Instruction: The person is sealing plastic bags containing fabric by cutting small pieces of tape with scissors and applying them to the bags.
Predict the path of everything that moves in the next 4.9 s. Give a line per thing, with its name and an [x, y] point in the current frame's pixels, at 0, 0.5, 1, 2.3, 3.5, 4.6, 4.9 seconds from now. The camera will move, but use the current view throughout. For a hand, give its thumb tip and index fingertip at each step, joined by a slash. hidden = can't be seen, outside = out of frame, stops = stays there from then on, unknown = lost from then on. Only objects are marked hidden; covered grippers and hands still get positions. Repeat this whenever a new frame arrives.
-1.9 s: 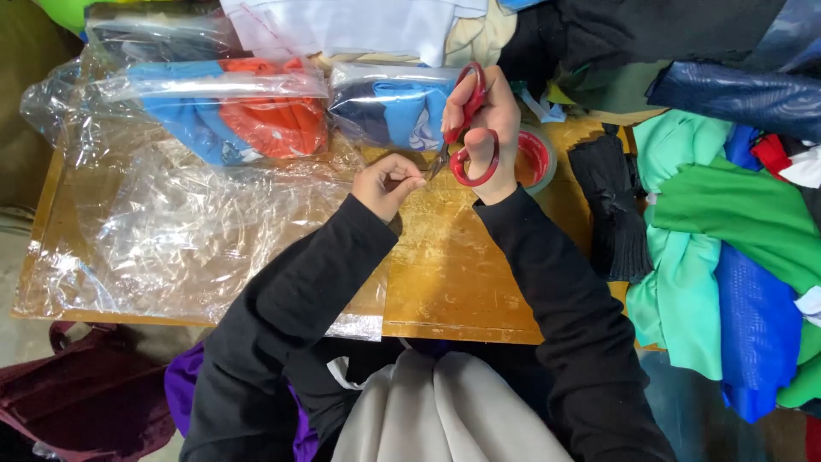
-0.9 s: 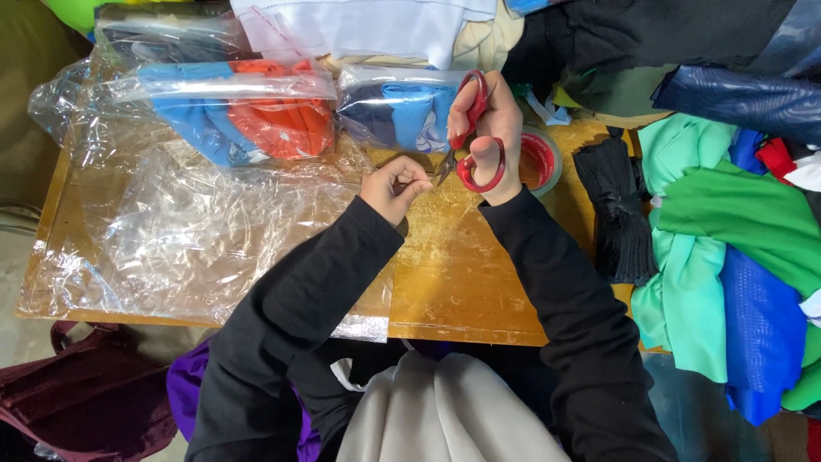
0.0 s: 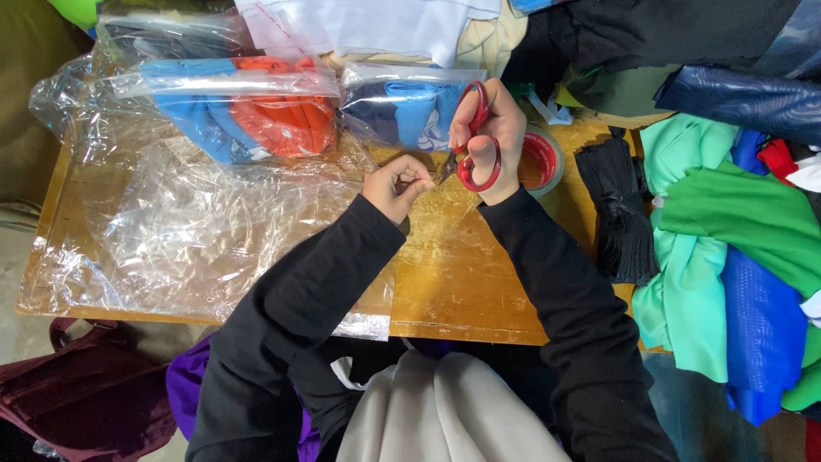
right hand: [477, 147]/[469, 124] [495, 148]/[468, 98] [487, 159]/[473, 120] [480, 164]/[470, 125] [487, 174]/[471, 118] [480, 162]/[464, 116] [480, 162]/[465, 119]

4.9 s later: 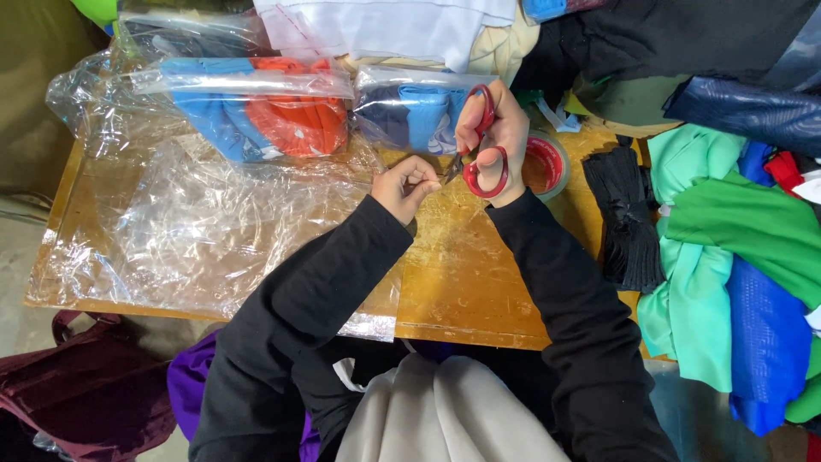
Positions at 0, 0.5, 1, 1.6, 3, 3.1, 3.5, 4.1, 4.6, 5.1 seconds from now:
red-handled scissors: [466, 155] [468, 154] [468, 156] [469, 155] [473, 158] [472, 158] [470, 149] [485, 148] [469, 155] [476, 149]
right hand: [493, 165]/[478, 124] [494, 170]/[479, 121] [493, 167]/[478, 124] [495, 167]/[480, 123] [490, 154]/[470, 137] [492, 152]/[471, 137] [498, 154]/[473, 104] [534, 152]/[498, 108] [499, 160]/[476, 121] [515, 150]/[492, 110]

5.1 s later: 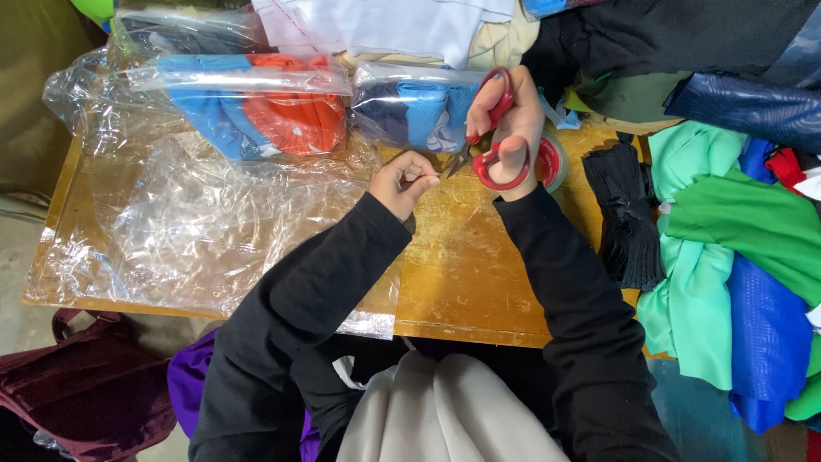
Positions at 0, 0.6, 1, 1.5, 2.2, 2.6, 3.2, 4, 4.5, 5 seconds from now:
red-handled scissors: [475, 146] [473, 146] [471, 144] [470, 143] [492, 136] [471, 155] stops
right hand: [513, 148]/[491, 107] [506, 127]/[483, 101] [511, 135]/[480, 91] [509, 135]/[477, 92] [539, 145]/[516, 92] [503, 160]/[482, 118] [514, 150]/[488, 112] [512, 150]/[483, 117] [517, 169]/[478, 114] [507, 161]/[474, 114]

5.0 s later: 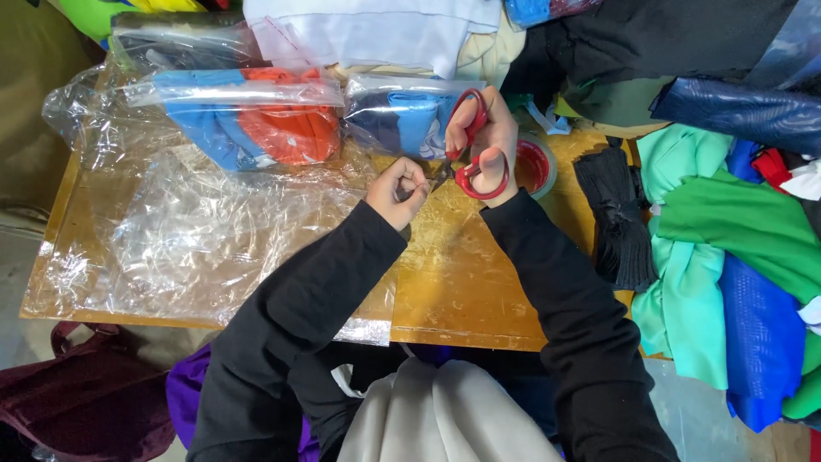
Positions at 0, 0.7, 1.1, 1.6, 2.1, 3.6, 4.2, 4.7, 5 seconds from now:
red-handled scissors: [458, 163] [454, 169] [453, 170] [442, 173] [450, 234] [604, 189] stops
clear tape roll with red core: [531, 167] [531, 167] [531, 167] [531, 167] [531, 167] [531, 167] [501, 179] stops
strip of clear tape: [426, 181] [425, 183] [425, 183] [417, 172] [419, 170] [451, 200] [429, 175] [437, 174] [437, 177]
small piece of clear tape: hidden hidden hidden hidden hidden [459, 200] [510, 146] [510, 142] [511, 139]
left hand: [424, 187]/[421, 184] [425, 188]/[421, 185] [426, 189]/[422, 185] [413, 178]/[411, 167] [422, 180]/[416, 161] [446, 206]/[449, 190] [456, 201]/[430, 154] [447, 192]/[437, 159] [442, 190]/[436, 160]
right hand: [496, 167]/[463, 121] [481, 156]/[455, 135] [480, 148]/[455, 142] [458, 180]/[437, 144] [461, 282]/[434, 219] [467, 205]/[465, 203] [513, 153]/[520, 153] stops

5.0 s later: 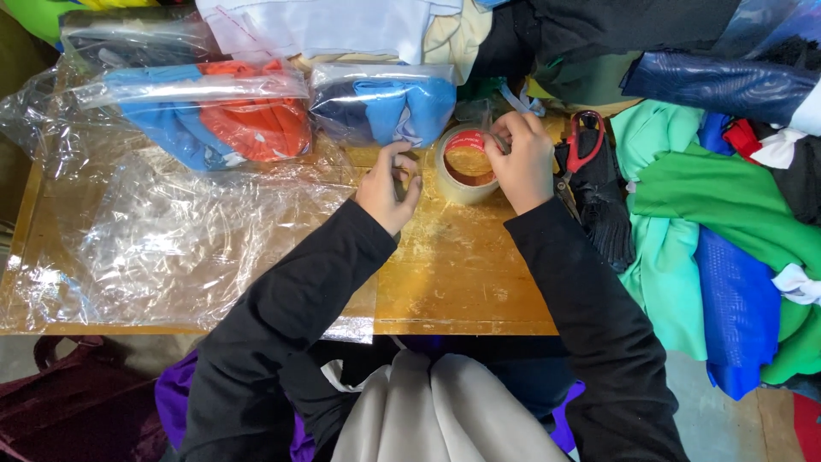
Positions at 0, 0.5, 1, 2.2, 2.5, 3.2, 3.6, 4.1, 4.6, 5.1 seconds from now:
red-handled scissors: [568, 172] [568, 172] [568, 172] [568, 172] [568, 172] [556, 167] [562, 164] [551, 147] [604, 118] [563, 177]
clear tape roll with red core: [468, 163] [470, 164] [474, 161] [480, 161] stops
small piece of clear tape: [486, 124] [488, 124] [493, 123] [501, 125] stops
left hand: [417, 180]/[409, 149] [408, 191]/[410, 158] [399, 184]/[405, 161] [406, 175]/[395, 147] [409, 175]/[390, 151] [409, 173]/[392, 151] [406, 179]/[393, 150] [407, 176]/[393, 150] [409, 181]/[396, 151] [412, 179]/[400, 150]
right hand: [489, 134]/[497, 134] [489, 134]/[504, 119] [500, 136]/[511, 122] [507, 137]/[517, 124] [506, 137]/[523, 120] [565, 139]/[607, 120] [581, 126]/[611, 117] [543, 141]/[574, 136] [609, 117]/[638, 101] [683, 184]/[665, 116]

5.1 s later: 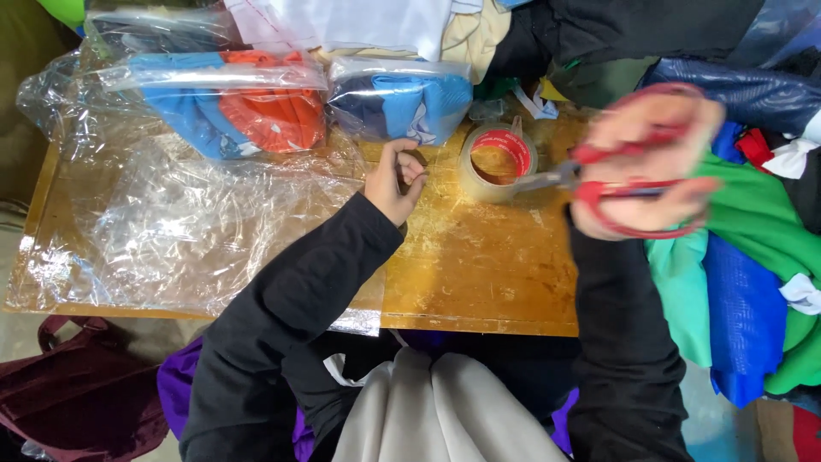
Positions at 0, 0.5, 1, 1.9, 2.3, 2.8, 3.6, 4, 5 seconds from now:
red-handled scissors: [588, 173] [439, 144] [439, 134] [435, 138] stops
left hand: [424, 177]/[413, 148] [420, 176]/[412, 148] [423, 176]/[414, 149] [422, 173]/[422, 152] [422, 173]/[422, 151] [423, 173]/[421, 152] [424, 169]/[420, 171] stops
right hand: [698, 189]/[683, 121] [467, 173]/[444, 103] [472, 155]/[454, 98] [456, 144]/[441, 103] [455, 145]/[442, 102] [453, 146]/[441, 103] [455, 144]/[442, 104] [462, 154]/[443, 102] [453, 146]/[441, 109]

